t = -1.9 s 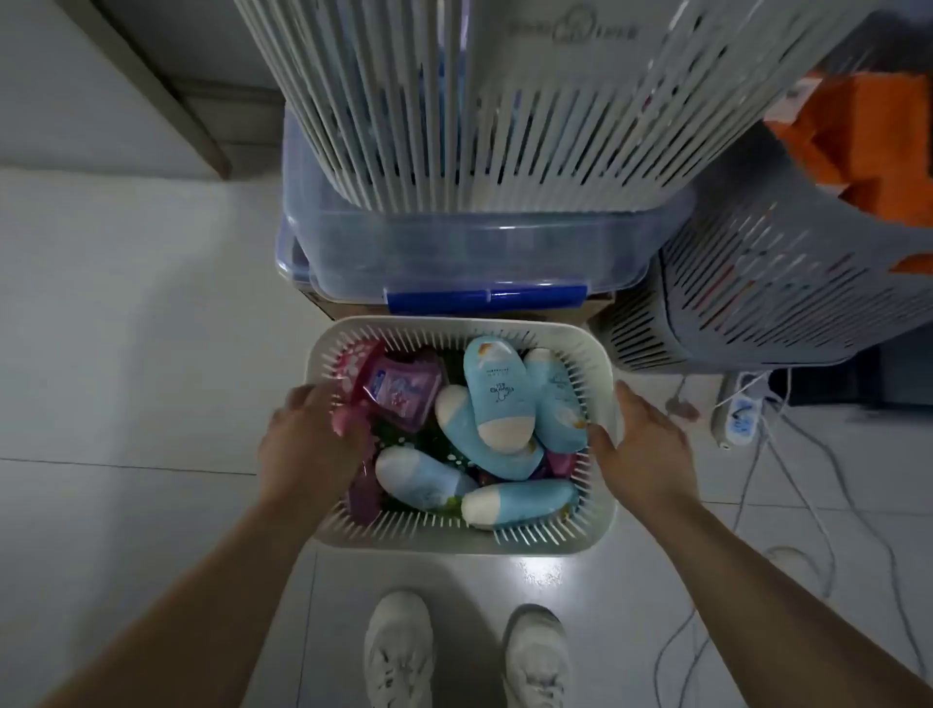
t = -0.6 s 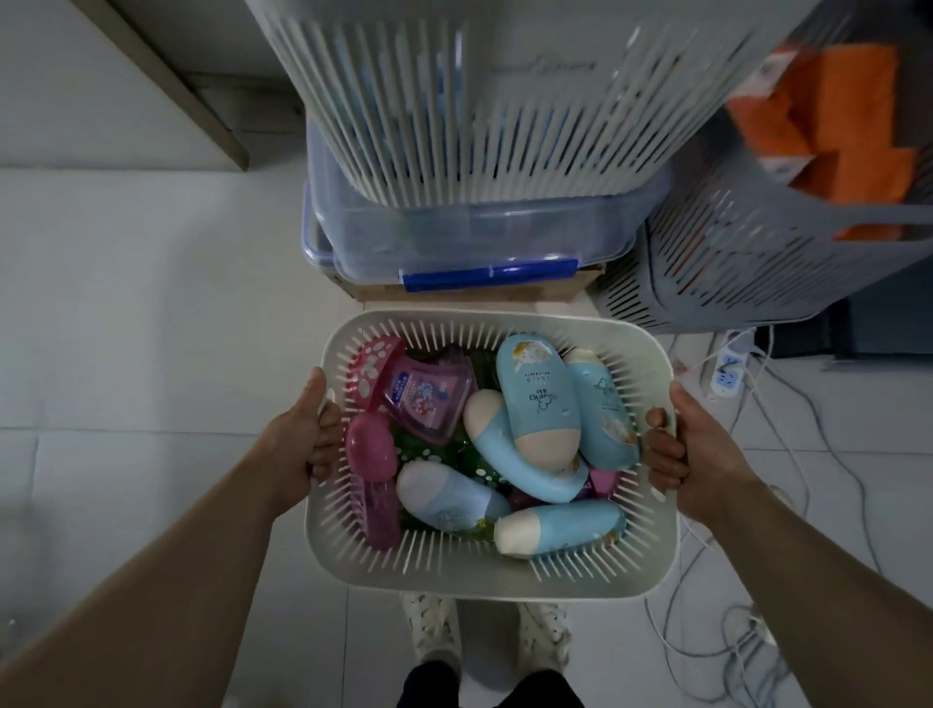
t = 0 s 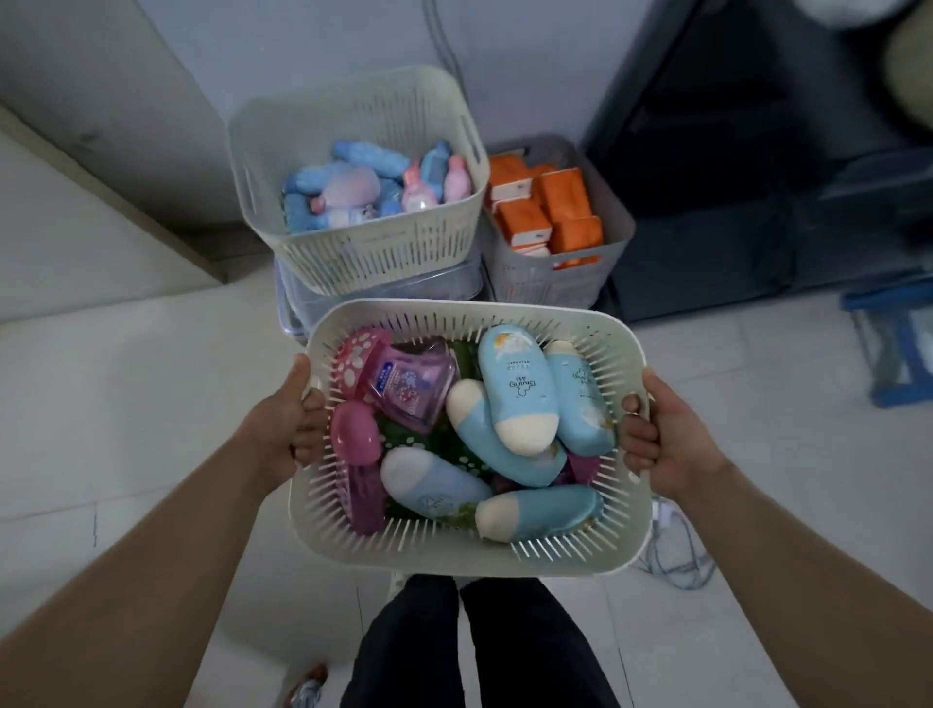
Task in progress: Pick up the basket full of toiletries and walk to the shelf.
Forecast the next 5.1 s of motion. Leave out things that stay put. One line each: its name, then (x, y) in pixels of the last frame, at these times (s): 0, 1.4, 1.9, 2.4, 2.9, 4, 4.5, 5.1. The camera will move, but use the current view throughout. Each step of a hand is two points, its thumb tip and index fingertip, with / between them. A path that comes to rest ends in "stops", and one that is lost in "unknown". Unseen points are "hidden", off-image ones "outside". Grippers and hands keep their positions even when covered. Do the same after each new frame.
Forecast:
white basket of mixed toiletries: (471, 436) outside hidden hidden hidden outside outside outside
left hand: (307, 353)/(305, 408) outside unknown

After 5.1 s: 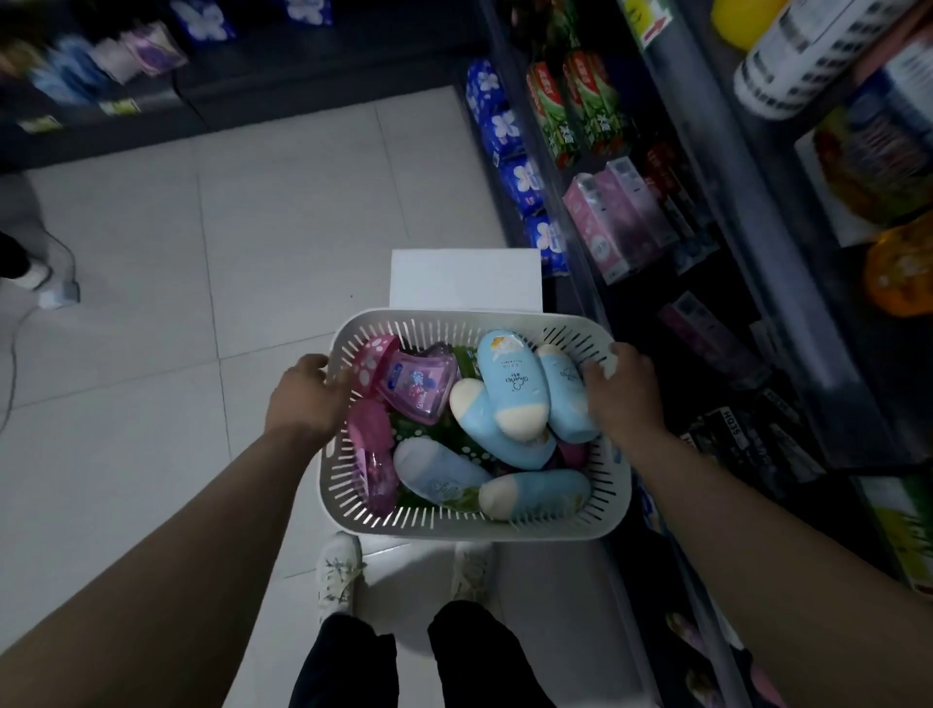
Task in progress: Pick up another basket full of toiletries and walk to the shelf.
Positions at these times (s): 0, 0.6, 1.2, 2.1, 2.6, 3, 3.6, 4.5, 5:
white basket of mixed toiletries: (475, 425) (376, 473) stops
left hand: (352, 359)/(329, 363) outside unknown
right hand: (588, 360)/(606, 354) (153, 403)/(154, 304) unknown

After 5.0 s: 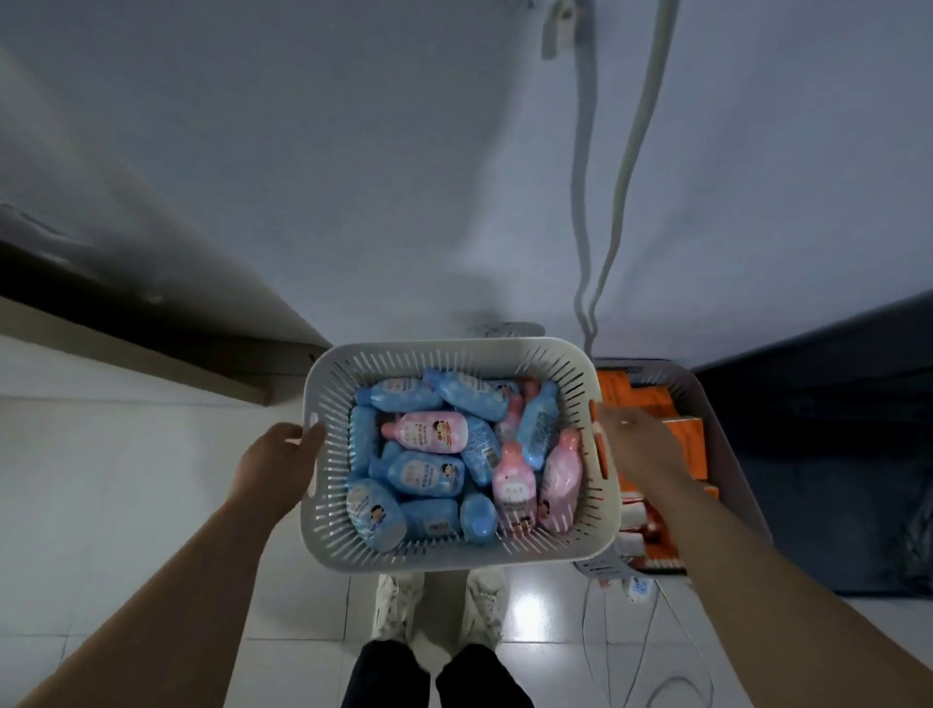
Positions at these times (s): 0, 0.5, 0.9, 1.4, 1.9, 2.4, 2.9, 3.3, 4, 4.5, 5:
white basket of small blue and pink bottles: (461, 454) (459, 459) (463, 476) (502, 605) outside outside hidden hidden hidden hidden hidden
left hand: (324, 425)/(309, 440) (306, 407)/(331, 442) (302, 410)/(303, 454) (314, 435)/(293, 508) outside outside unknown
right hand: (596, 403)/(596, 417) (599, 383)/(579, 411) (611, 402)/(599, 437) (781, 631)/(756, 684) outside unknown

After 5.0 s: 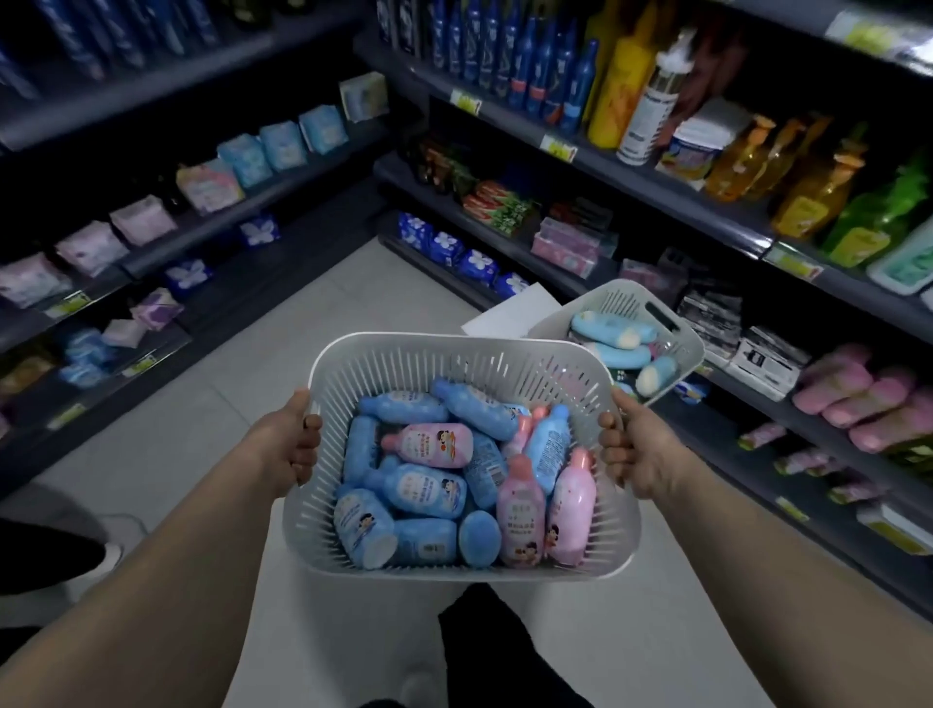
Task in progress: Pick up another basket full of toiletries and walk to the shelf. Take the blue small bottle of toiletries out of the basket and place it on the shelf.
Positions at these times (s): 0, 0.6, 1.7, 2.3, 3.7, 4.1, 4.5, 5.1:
white basket of small blue and pink bottles: (462, 457) (435, 246) (521, 238) (531, 260) stops
small blue bottle: (475, 409) (475, 409) (475, 409) (475, 409) (475, 409) (475, 409) (475, 409) (520, 295)
left hand: (306, 384)/(307, 424) (309, 230)/(320, 250) (436, 241)/(449, 254) (454, 277)/(471, 288) (460, 137)/(464, 132) (482, 159)/(495, 156) (518, 215)/(533, 213) (514, 276)/(515, 276)
right hand: (611, 389)/(610, 423) (539, 212)/(538, 231) (578, 210)/(580, 226) (570, 225)/(575, 240) (530, 157)/(544, 166) (530, 211)/(545, 229) (549, 244)/(561, 262) (554, 273)/(567, 291)

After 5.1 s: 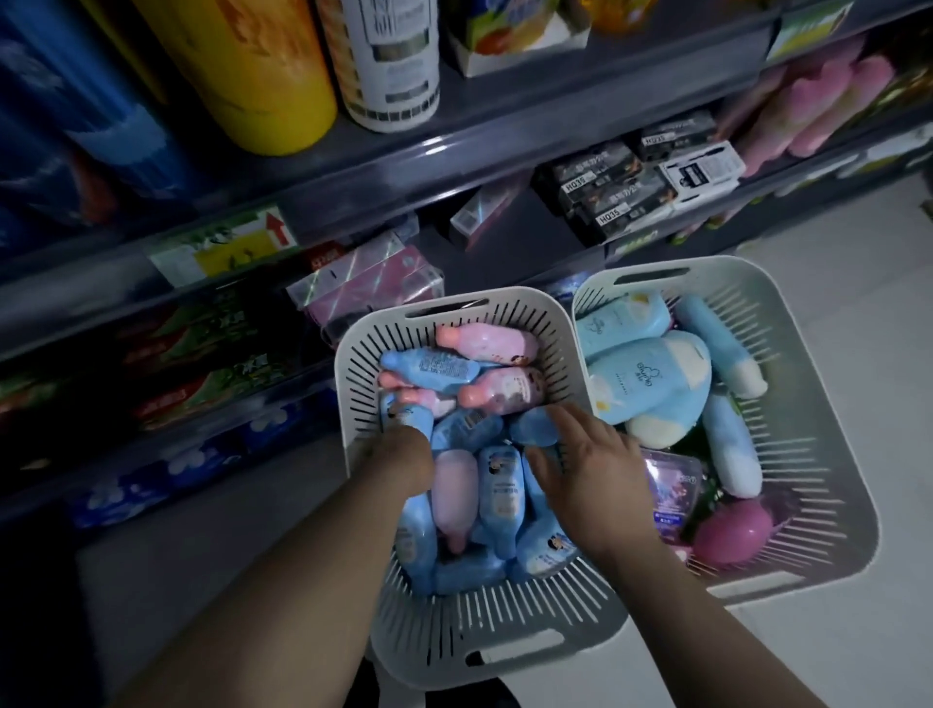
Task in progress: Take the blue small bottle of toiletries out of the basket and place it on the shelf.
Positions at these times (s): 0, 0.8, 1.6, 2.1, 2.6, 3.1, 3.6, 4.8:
small blue bottle: (410, 422) (411, 423) outside hidden hidden hidden hidden hidden
small blue bottle: (535, 426) (519, 432) (411, 423) hidden hidden hidden hidden hidden
left hand: (412, 457)/(398, 441) (412, 456)/(419, 404) (7, 501)/outside unknown
right hand: (534, 447)/(551, 419) (536, 430)/(523, 385) (415, 472)/(446, 320) unknown

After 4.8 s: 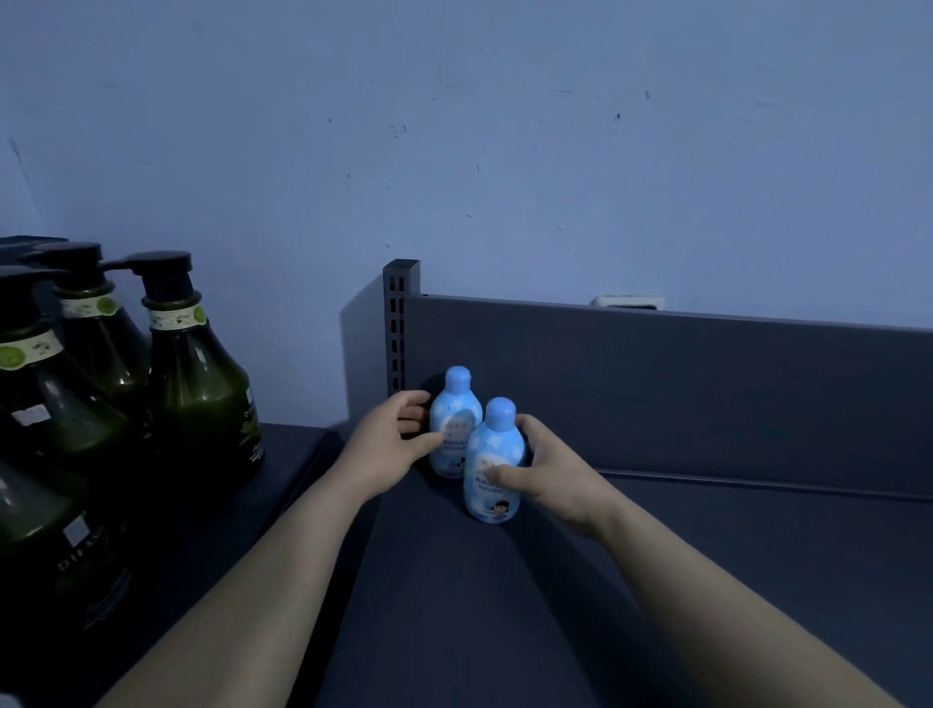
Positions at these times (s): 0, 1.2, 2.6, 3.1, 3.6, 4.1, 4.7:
small blue bottle: (455, 423) (541, 462) hidden hidden hidden hidden hidden
small blue bottle: (494, 463) (523, 516) hidden hidden hidden hidden hidden
left hand: (441, 440)/(429, 396) (805, 661)/(763, 577) outside outside outside outside outside
right hand: (479, 475)/(487, 432) outside/(856, 597) outside outside outside outside outside

